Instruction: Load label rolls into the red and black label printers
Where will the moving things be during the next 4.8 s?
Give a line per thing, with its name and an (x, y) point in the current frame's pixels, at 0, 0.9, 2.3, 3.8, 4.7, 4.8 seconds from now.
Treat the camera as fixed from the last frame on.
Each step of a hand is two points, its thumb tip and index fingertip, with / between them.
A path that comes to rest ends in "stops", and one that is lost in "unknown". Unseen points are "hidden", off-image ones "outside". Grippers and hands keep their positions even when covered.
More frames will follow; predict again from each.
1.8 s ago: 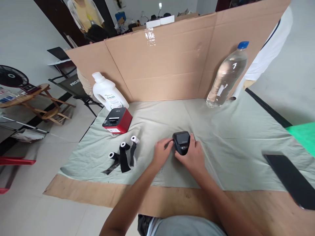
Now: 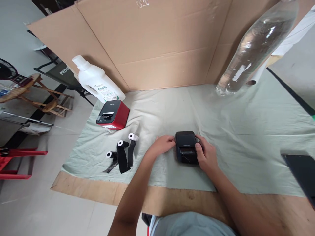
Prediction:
black label roll with white end: (122, 144) (122, 144) (122, 144) (121, 145) (182, 161) (186, 153)
black label roll with white end: hidden hidden (188, 137) (147, 141) stops
left hand: (173, 143)/(173, 148) (176, 139)/(180, 130) (184, 141)/(185, 139) (121, 144)/(123, 138) (186, 175)/(173, 149) (184, 171)/(176, 150)
right hand: (197, 143)/(194, 137) (198, 142)/(193, 136) (199, 141)/(195, 135) (199, 141)/(194, 136) (185, 166)/(182, 167) (190, 157)/(183, 154)

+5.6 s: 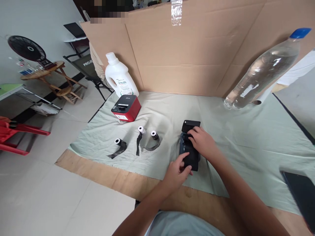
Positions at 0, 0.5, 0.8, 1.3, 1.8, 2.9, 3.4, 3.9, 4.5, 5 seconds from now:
black label printer: (188, 142) (190, 146) (189, 147) (188, 146) (188, 144) (252, 139) stops
red label printer with black lid: (126, 108) (126, 108) (126, 108) (126, 108) (126, 108) (126, 108) (127, 108) (140, 99) (193, 135) (194, 136)
left hand: (193, 166)/(190, 154) (189, 170)/(194, 166) (189, 173)/(195, 172) (189, 175)/(196, 172) (190, 182)/(197, 180) (126, 129)/(128, 124) (115, 107)/(119, 108) unknown
right hand: (191, 136)/(188, 136) (197, 138)/(196, 135) (197, 147)/(194, 144) (194, 142)/(196, 139) (183, 151)/(190, 136) (198, 124)/(200, 115) unknown

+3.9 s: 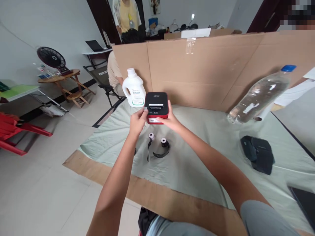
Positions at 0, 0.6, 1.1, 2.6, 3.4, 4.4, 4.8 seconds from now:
red label printer with black lid: (157, 108) (204, 144) (205, 145) (206, 146) (206, 144) (205, 150) (204, 145)
thin black label roll: hidden hidden hidden hidden (204, 146) (190, 128) (161, 135)
right hand: (156, 118)/(169, 99) (202, 158)/(217, 137) (200, 162)/(221, 143) (202, 161)/(214, 143) (219, 145)/(212, 140) (192, 129)/(188, 123) (137, 143)/(135, 140)

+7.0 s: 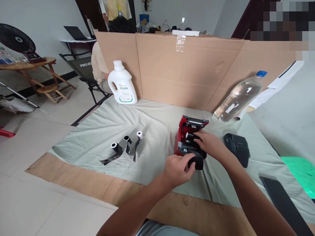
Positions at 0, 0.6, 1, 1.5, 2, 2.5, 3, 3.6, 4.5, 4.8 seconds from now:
left hand: (193, 162)/(195, 155) (189, 159)/(195, 152) (187, 157)/(194, 153) (187, 161)/(195, 159) (190, 165)/(193, 155) (179, 147)/(184, 142) (178, 146)/(182, 141) (178, 147)/(181, 137) (178, 145)/(179, 137) (179, 147)/(178, 133)
right hand: (197, 138)/(193, 136) (192, 138)/(189, 137) (192, 139)/(191, 139) (208, 124)/(205, 122) (201, 142)/(202, 133) (201, 143)/(202, 133) (201, 143)/(201, 134) (204, 142)/(201, 135) (204, 146)/(201, 138) (193, 161)/(204, 140)

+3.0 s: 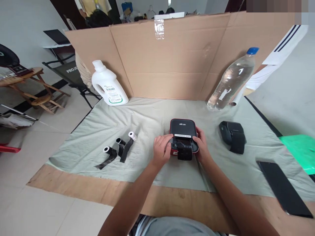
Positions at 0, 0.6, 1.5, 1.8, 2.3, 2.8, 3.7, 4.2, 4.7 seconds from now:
red label printer with black lid: (183, 136) (184, 138) (183, 138) (182, 137) (122, 104) (113, 112) (115, 114) (118, 114) (118, 114)
left hand: (169, 143)/(173, 136) (169, 143)/(171, 133) (168, 142)/(170, 133) (171, 143)/(169, 129) (112, 105)/(107, 94) (103, 110)/(102, 104) (104, 113)/(104, 106) (104, 113)/(102, 106) unknown
right hand: (193, 136)/(194, 127) (196, 135)/(194, 127) (196, 138)/(194, 130) (186, 156)/(195, 133) (123, 118)/(132, 93) (113, 120)/(121, 104) (116, 124)/(123, 108) (129, 120)/(130, 108) (222, 136)/(242, 124)

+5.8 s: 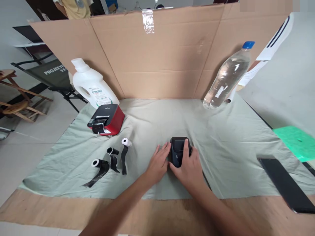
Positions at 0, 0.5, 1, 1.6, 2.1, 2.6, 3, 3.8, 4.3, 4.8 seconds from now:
black label printer: (180, 151) (180, 155) (181, 153) (181, 154) (181, 152) (180, 153) (179, 149) (179, 152) (179, 140) (179, 144)
black label roll with white end: (97, 163) (97, 163) (97, 163) (97, 163) (97, 163) (97, 163) (97, 163) (97, 163) (97, 163) (83, 160)
black label roll with white end: hidden hidden hidden hidden hidden (180, 148) (180, 145) (135, 126) (121, 138) (127, 140)
left hand: (163, 160)/(172, 144) (163, 159)/(171, 146) (163, 158)/(171, 147) (163, 159)/(171, 146) (172, 154)/(171, 143) (172, 153)/(172, 141) (173, 153)/(173, 141) (172, 153)/(172, 143) (173, 153)/(171, 141) (172, 156)/(170, 142)
right hand: (171, 159)/(186, 139) (188, 154)/(189, 138) (189, 153)/(188, 138) (192, 150)/(188, 139) (195, 150)/(189, 139) (194, 146)/(188, 136) (182, 144)/(179, 141) (132, 120)/(136, 122) (112, 135)/(119, 135) (89, 158)/(86, 158)

